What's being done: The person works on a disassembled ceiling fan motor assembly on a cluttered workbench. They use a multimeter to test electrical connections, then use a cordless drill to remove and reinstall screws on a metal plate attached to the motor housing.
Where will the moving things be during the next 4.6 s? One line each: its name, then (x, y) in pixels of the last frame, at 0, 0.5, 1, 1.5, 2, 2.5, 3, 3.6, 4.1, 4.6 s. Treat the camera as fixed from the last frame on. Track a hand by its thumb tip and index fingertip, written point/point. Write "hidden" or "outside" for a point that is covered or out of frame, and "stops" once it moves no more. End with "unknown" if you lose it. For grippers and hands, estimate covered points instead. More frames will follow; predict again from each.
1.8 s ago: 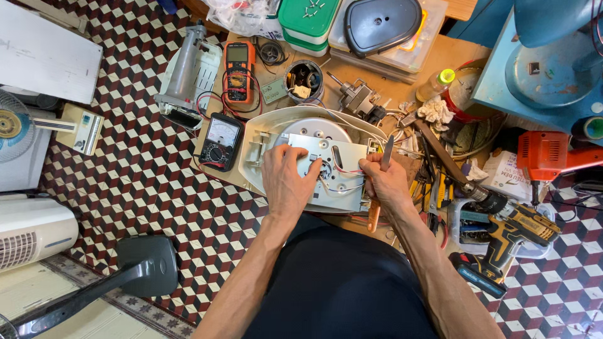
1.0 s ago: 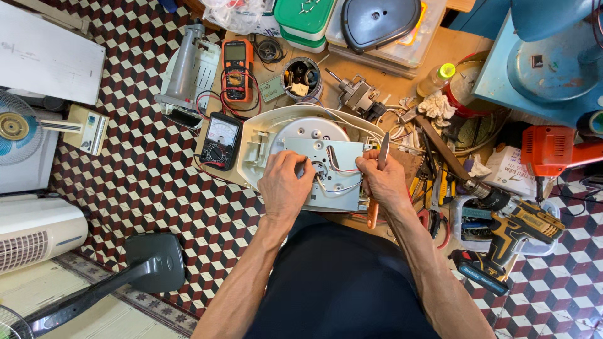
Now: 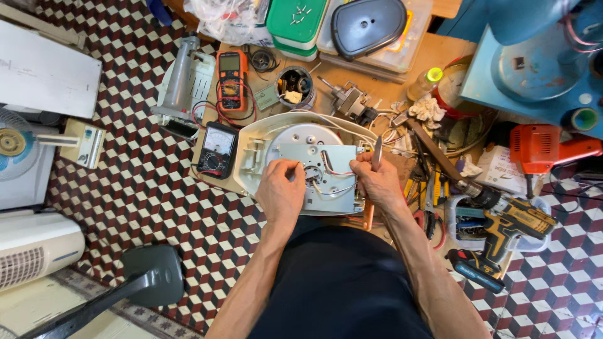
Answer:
yellow and black cordless drill: (504, 231) (504, 231) (513, 229) (522, 229) (559, 301) (440, 230) (387, 208) (371, 202) (363, 193) (344, 176)
orange utility knife: (373, 184) (418, 210) (379, 207) stops
left hand: (300, 166)/(296, 166) (300, 165)/(299, 159) (296, 173)/(282, 152) (304, 168)/(300, 161) (300, 167)/(304, 156) stops
right hand: (351, 160)/(352, 163) (401, 185)/(418, 179) (502, 245)/(521, 245) (499, 241)/(522, 243) (529, 288)/(552, 251) (437, 238)/(436, 210) (383, 223)/(388, 214) (365, 217)/(370, 198) (360, 213)/(370, 183) (347, 200)/(356, 170)

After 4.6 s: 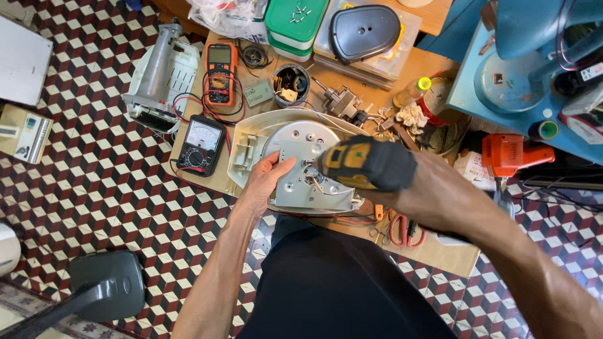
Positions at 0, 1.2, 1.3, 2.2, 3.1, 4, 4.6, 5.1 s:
yellow and black cordless drill: (369, 168) (354, 159) (351, 155) (348, 156) (360, 166) (369, 170) (379, 159) (428, 206)
left hand: (292, 159)/(298, 153) (291, 161)/(298, 157) (291, 161)/(298, 155) (293, 161)/(300, 156) (291, 159)/(298, 153) (305, 170)/(297, 157) (293, 163)/(292, 152) (270, 31)/(266, 27)
right hand: (356, 194)/(361, 167) (343, 189)/(356, 160) (341, 189)/(358, 165) (335, 189)/(351, 162) (342, 196)/(344, 166) (346, 200)/(350, 175) (355, 178)/(363, 167) (386, 206)/(399, 185)

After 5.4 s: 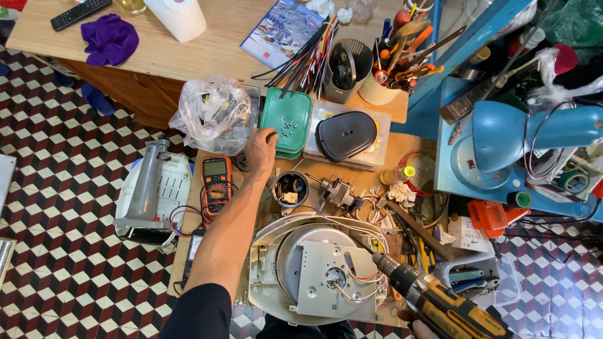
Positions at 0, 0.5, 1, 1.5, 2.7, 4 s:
yellow and black cordless drill: (449, 309) (460, 300) (465, 322) (469, 322) (442, 274) (460, 301)
grey metal plate on motor assembly: (336, 280) (336, 280) (336, 280) (336, 280) (336, 280) (333, 265)
left hand: (277, 138)/(272, 130) (264, 172)/(262, 172) (343, 316)/(331, 311) (340, 305)/(330, 307) (362, 311)/(352, 294) (338, 298)/(327, 290)
right hand: (411, 311)/(414, 290) (438, 308)/(433, 290) outside/(440, 329) outside/(443, 329) (441, 268)/(434, 259) (442, 318)/(440, 305)

